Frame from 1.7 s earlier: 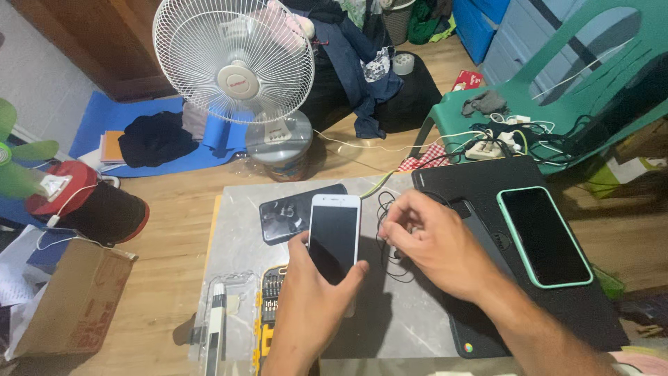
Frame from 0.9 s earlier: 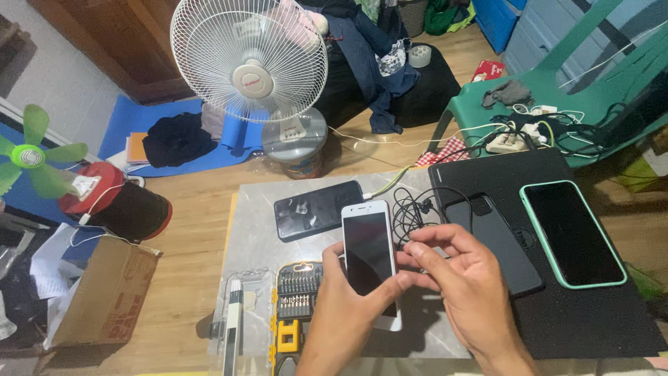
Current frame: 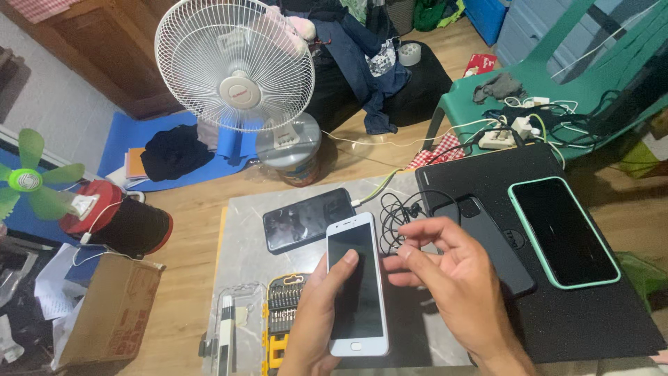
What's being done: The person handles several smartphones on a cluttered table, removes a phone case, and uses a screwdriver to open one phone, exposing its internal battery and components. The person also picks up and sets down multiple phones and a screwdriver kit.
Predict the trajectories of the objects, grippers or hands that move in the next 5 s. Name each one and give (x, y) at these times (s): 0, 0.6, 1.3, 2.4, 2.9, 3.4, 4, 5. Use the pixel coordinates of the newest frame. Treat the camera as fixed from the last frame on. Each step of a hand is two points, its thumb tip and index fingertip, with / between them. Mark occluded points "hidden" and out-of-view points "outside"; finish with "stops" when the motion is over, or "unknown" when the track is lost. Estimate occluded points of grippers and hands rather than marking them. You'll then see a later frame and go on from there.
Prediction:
white smartphone with open back: (356, 284) (357, 291) (355, 293) (353, 294) (352, 295) (354, 294) stops
metal SIM ejector pin: (392, 253) (389, 240) (387, 241) (384, 241) (384, 245) (385, 242) (390, 246) (389, 251)
left hand: (350, 254)/(364, 242) (355, 258)/(373, 250) (355, 263)/(370, 256) (353, 263)/(368, 264) (353, 264)/(369, 259) (355, 264)/(369, 257) (360, 265)/(371, 248) (357, 266)/(369, 250)
right hand: (406, 247)/(401, 234) (405, 234)/(410, 214) (402, 236)/(411, 216) (400, 237)/(409, 221) (398, 243)/(408, 228) (398, 238)/(409, 224) (399, 244)/(411, 233) (407, 252)/(404, 240)

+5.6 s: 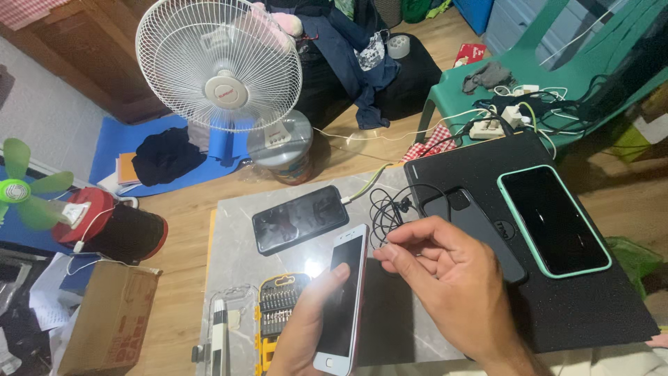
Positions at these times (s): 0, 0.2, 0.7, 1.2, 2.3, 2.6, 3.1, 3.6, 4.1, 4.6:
left hand: (340, 267)/(355, 268) (342, 266)/(353, 267) (342, 268)/(358, 264) (344, 267)/(355, 256) (345, 265)/(358, 263) (345, 266)/(358, 262) (350, 271)/(362, 252) (354, 270)/(348, 255) (350, 272)/(323, 248) (351, 273)/(326, 256)
right hand: (394, 251)/(392, 240) (393, 250)/(390, 241) (393, 252)/(390, 240) (394, 253)/(391, 241) (398, 256)/(395, 244) (397, 255)/(395, 245) (393, 260)/(391, 244) (393, 250)/(384, 245) (374, 255)/(357, 250) (375, 251)/(360, 252)

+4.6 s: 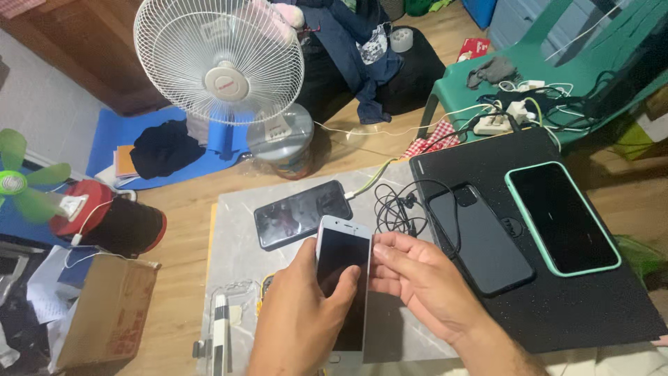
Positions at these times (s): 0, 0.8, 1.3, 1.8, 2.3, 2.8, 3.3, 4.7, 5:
small white SIM card: hidden hidden hidden hidden (371, 247) hidden hidden (387, 252) (387, 252)
left hand: (358, 268)/(332, 250) (359, 264)/(338, 242) (347, 279)/(318, 251) (350, 273)/(324, 250) (353, 271)/(327, 249) (354, 270)/(329, 246) (356, 273)/(326, 257) (347, 263)/(335, 250) (341, 265)/(331, 255)
right hand: (382, 247)/(366, 247) (385, 241)/(370, 239) (373, 256)/(355, 253) (378, 254)/(364, 241) (383, 258)/(367, 233) (383, 258)/(377, 224) (381, 259)/(365, 245) (393, 292)/(397, 288) (392, 259)/(391, 251)

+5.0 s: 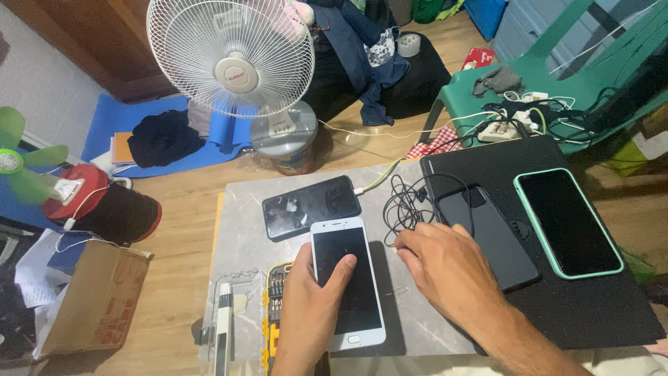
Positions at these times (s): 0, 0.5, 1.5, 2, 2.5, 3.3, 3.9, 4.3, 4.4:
white smartphone with open back: (348, 283) (347, 284) (355, 288) (352, 291) (352, 291) (363, 293) (357, 292) (348, 287) (348, 288)
small white SIM card: (395, 250) (397, 249) (403, 248) (402, 253) (409, 262) (469, 268) (467, 282) (444, 276) (438, 279)
left hand: (352, 259)/(340, 249) (351, 259)/(339, 247) (361, 263)/(351, 251) (357, 266)/(348, 255) (357, 267)/(346, 258) (368, 270)/(358, 255) (362, 267)/(352, 257) (353, 265)/(342, 251) (352, 265)/(341, 250)
right hand: (401, 256)/(399, 248) (398, 257)/(403, 253) (407, 251)/(406, 250) (412, 254)/(401, 243) (415, 262)/(406, 252) (470, 274)/(467, 257) (472, 290)/(468, 277) (436, 290)/(434, 270) (427, 292)/(426, 273)

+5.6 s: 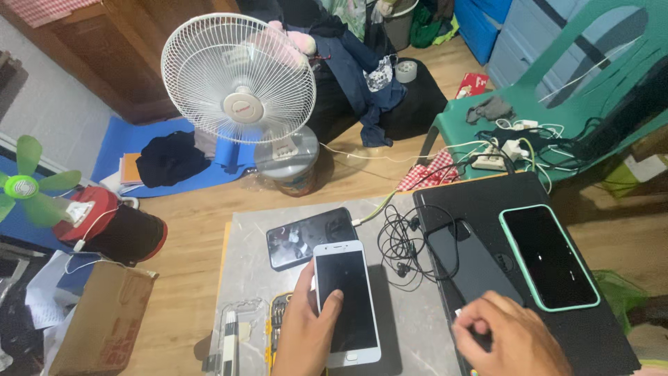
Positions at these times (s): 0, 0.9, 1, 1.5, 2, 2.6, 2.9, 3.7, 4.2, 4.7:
white smartphone with open back: (347, 303) (372, 321) (367, 319) (367, 311) (367, 310) (366, 301) (363, 298) (364, 310) (366, 307) (369, 307)
left hand: (339, 293)/(323, 254) (364, 311)/(348, 272) (359, 309)/(340, 270) (360, 306)/(338, 267) (360, 308)/(330, 260) (378, 303)/(343, 268) (365, 299)/(352, 273) (339, 299)/(380, 284) (335, 297)/(371, 281) (378, 363)/(347, 306)
right hand: (457, 332)/(465, 327) (464, 329)/(473, 325) (462, 326)/(470, 322) (400, 323)/(401, 288) (387, 329)/(384, 298) (384, 326)/(385, 287) (372, 343)/(368, 290) (390, 328)/(388, 286) (400, 338)/(399, 299) (399, 336)/(399, 301)

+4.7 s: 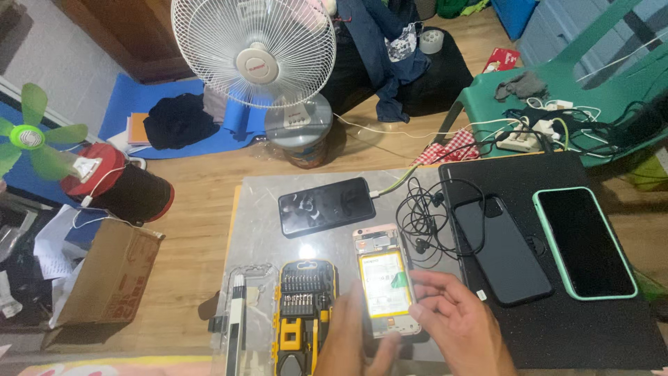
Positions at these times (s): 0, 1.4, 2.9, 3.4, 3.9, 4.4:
white smartphone with open back: (385, 281) (383, 278) (373, 276) stops
left hand: (389, 337)/(360, 278) (383, 340)/(360, 275) (286, 292)/(283, 272) (288, 291)/(283, 273) (287, 293)/(283, 278) (282, 295)/(285, 280)
right hand: (413, 312)/(413, 278) (400, 315)/(403, 267) (346, 336)/(341, 306) outside/(326, 359) outside/(334, 362) outside/(338, 360)

